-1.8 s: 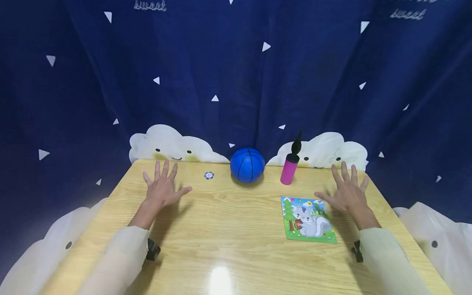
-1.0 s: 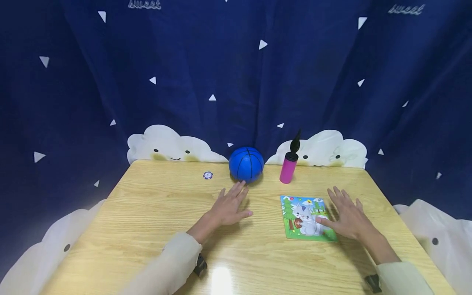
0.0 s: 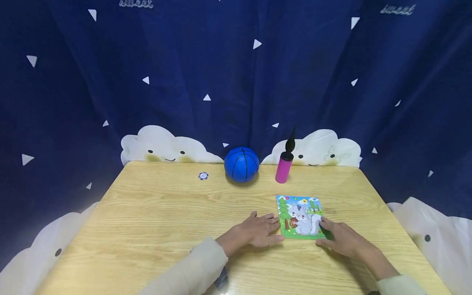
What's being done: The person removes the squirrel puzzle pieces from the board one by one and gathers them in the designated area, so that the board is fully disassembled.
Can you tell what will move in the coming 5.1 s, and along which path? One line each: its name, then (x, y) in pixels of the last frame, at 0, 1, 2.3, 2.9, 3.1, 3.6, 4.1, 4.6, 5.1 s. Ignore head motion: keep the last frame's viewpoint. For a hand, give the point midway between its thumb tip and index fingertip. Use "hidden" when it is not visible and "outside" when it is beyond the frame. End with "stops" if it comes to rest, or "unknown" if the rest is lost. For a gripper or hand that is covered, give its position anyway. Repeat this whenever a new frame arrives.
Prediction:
squirrel puzzle board: (302, 217) (274, 220) (225, 223) stops
puzzle piece with sun and small trees: (313, 204) (313, 204) (313, 204) (313, 204) (242, 209) (242, 209) (241, 209) (239, 209) (256, 204)
left hand: (284, 231) (257, 236) (207, 237) (233, 230) (237, 229) stops
right hand: (319, 232) (292, 235) (244, 239) (250, 210) (247, 208) (244, 209) (243, 210) (243, 206) (261, 198)

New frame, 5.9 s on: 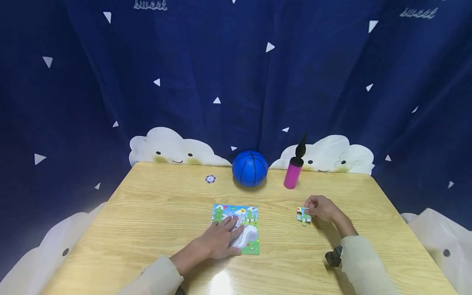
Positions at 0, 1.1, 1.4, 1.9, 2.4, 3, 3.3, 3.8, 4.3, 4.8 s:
puzzle piece with blue sky and squirrel ears: (235, 212) (235, 212) (235, 212) (235, 212) (234, 214) (234, 212) (237, 211) (262, 209) (285, 211) (290, 213)
right hand: (308, 210) (298, 207) (274, 205) (245, 210) (242, 212) (242, 210) (244, 208) (270, 205) (292, 208) (297, 210)

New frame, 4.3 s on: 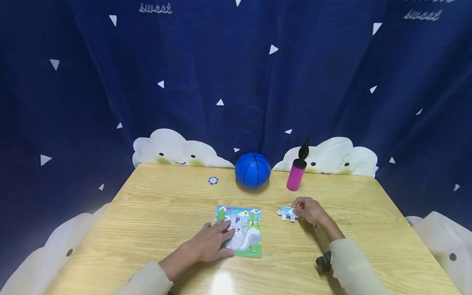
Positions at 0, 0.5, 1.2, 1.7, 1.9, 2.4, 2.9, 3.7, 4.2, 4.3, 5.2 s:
puzzle piece with green treetop: (223, 213) (223, 213) (223, 213) (223, 213) (223, 213) (222, 214) (223, 214) (242, 211) (263, 209) (267, 211) (275, 214)
right hand: (295, 210) (300, 212) (278, 206) (245, 209) (238, 211) (232, 213) (232, 210) (250, 206) (272, 204) (275, 206) (281, 207)

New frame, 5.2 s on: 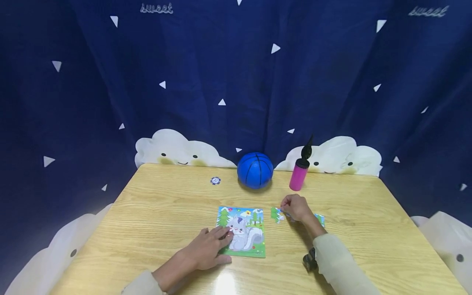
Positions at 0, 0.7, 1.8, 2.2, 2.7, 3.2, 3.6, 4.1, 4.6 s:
puzzle piece with white squirrel tail: (255, 233) (255, 233) (254, 231) (255, 232) (265, 230) (294, 232) (311, 238) (322, 242) (320, 241)
left hand: (235, 246) (244, 250) (251, 259) stops
right hand: (284, 207) (266, 216) (260, 225) (260, 224) (274, 221) (301, 225) (318, 231) (329, 236) (325, 232)

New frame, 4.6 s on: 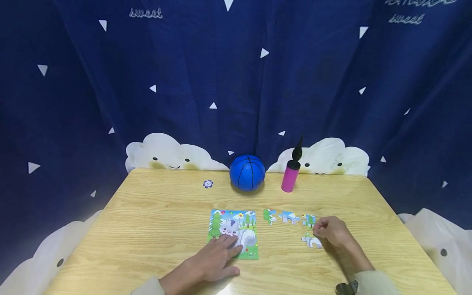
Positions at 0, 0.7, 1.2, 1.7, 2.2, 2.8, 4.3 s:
puzzle piece with gray squirrel face: (234, 231) (234, 231) (234, 231) (232, 232) (230, 233) (233, 232) (290, 240)
left hand: (244, 257) (244, 255) (235, 254) (229, 254) stops
right hand: (317, 231) (273, 220) (246, 223) (236, 223) (235, 222) (238, 219) (291, 227)

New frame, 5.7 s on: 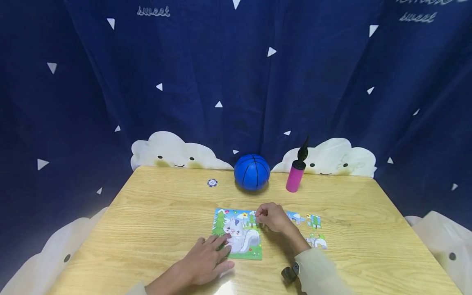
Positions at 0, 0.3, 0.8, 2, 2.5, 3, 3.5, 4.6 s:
puzzle piece with tree and brown acorn: (221, 230) (221, 230) (221, 230) (222, 231) (237, 226) (265, 226) (277, 232) hidden
right hand: (259, 218) (241, 223) (232, 227) (232, 224) (246, 220) (272, 220) (283, 228) (266, 234)

